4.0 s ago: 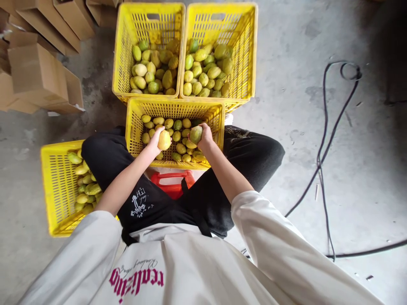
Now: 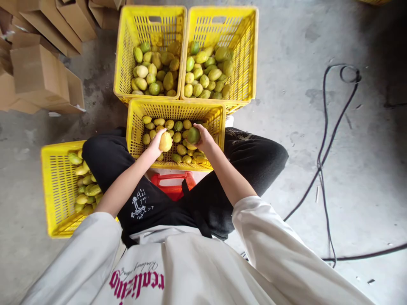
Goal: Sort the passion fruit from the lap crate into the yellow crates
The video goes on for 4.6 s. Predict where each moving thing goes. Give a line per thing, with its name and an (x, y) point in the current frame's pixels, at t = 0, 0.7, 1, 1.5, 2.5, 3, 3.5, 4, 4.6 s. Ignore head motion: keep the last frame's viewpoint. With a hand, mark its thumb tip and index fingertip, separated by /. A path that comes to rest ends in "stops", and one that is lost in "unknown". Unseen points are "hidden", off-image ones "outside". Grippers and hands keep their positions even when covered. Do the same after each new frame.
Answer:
right hand: (192, 124)/(194, 127) (194, 124)/(192, 126) (193, 125)/(194, 127) (197, 124)/(196, 124) (193, 125)/(194, 127) (193, 130)/(193, 132) (200, 119)/(196, 123) stops

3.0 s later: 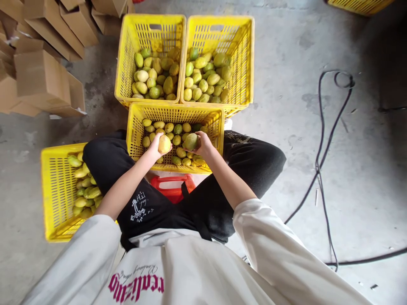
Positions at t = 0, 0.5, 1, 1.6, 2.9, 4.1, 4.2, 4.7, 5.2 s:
green passion fruit: (191, 142) (197, 137) (196, 136) (197, 136) (194, 137) (195, 132) (195, 133) (197, 130) (194, 135)
left hand: (162, 131)/(164, 136) (161, 133)/(164, 136) (161, 132)/(164, 136) (162, 132)/(164, 136) (165, 131)/(164, 134) (164, 126)/(163, 128) (164, 124)/(163, 127) (169, 123)/(161, 128) (166, 125)/(165, 127)
right hand: (193, 132)/(193, 135) (200, 122)/(196, 127) (199, 124)/(194, 125) (199, 122)/(198, 126) (192, 117)/(192, 125) (191, 118)/(198, 124) (190, 119)/(197, 124) (195, 115)/(195, 126) (189, 121)/(195, 125)

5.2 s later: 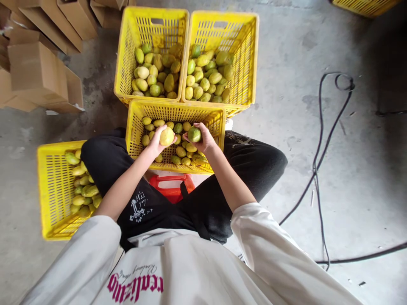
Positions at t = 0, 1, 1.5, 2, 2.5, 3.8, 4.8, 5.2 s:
yellow passion fruit: (167, 136) (158, 134) (160, 135) (161, 137) (167, 138) (165, 137) (159, 63) (159, 63)
green passion fruit: (195, 135) (196, 134) (196, 133) (201, 134) (198, 129) (184, 136) hidden hidden
left hand: (166, 123)/(165, 126) (153, 122)/(152, 123) (154, 123)/(154, 125) (158, 124)/(162, 126) (172, 124)/(165, 125) (160, 126)/(164, 126) (153, 119)/(159, 113) (167, 151)/(162, 145)
right hand: (190, 120)/(196, 125) (191, 116)/(197, 123) (198, 116)/(201, 123) (199, 122)/(203, 124) (194, 112)/(199, 121) (182, 128)/(183, 128) (194, 108)/(190, 105) (195, 139)/(194, 135)

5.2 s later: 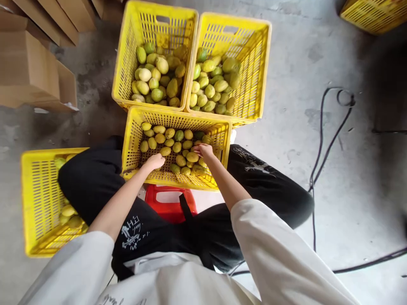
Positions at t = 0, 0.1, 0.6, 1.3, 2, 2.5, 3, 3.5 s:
yellow passion fruit: (165, 152) (165, 152) (165, 152) (160, 152) (156, 114) (167, 129) (164, 133) (167, 131)
yellow-green passion fruit: (177, 147) (177, 147) (177, 147) (174, 151) (206, 136) (199, 152) (198, 134) (196, 139)
left hand: (166, 160)/(161, 155) (165, 164)/(161, 156) (168, 160)/(167, 152) (167, 153)/(161, 152) (155, 101)/(161, 90) (164, 112)/(170, 117) (161, 108)/(172, 118) (162, 107)/(173, 119)
right hand: (196, 149)/(195, 145) (193, 148)/(193, 145) (177, 141)/(176, 139) (173, 153)/(170, 154) (206, 110)/(195, 121) (200, 131)/(196, 133) (193, 124)/(195, 119) (192, 114)/(194, 123)

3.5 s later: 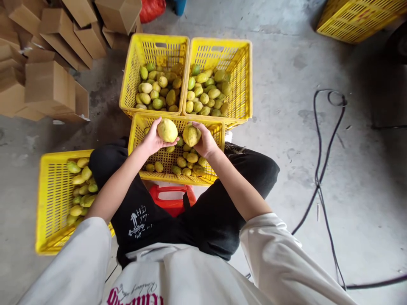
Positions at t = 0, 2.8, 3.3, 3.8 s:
yellow passion fruit: (167, 130) (159, 138) (160, 134) (160, 134)
yellow-green passion fruit: (191, 135) hidden (203, 136) (206, 138)
left hand: (162, 110)/(172, 121) (166, 112)/(161, 125) (159, 110)/(161, 121) (158, 108)/(163, 122)

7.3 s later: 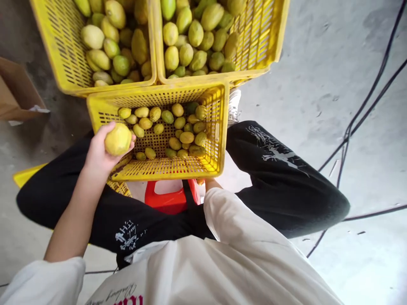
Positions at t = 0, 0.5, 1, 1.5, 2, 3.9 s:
yellow passion fruit: (118, 140) (123, 143) (126, 134) (121, 135) (123, 133) hidden
yellow-green passion fruit: hidden hidden hidden (215, 149) (178, 128) hidden
left hand: (117, 118)/(117, 123) (125, 124)/(122, 126) (114, 111)/(116, 117) (99, 108)/(111, 119) (106, 104)/(117, 113) unknown

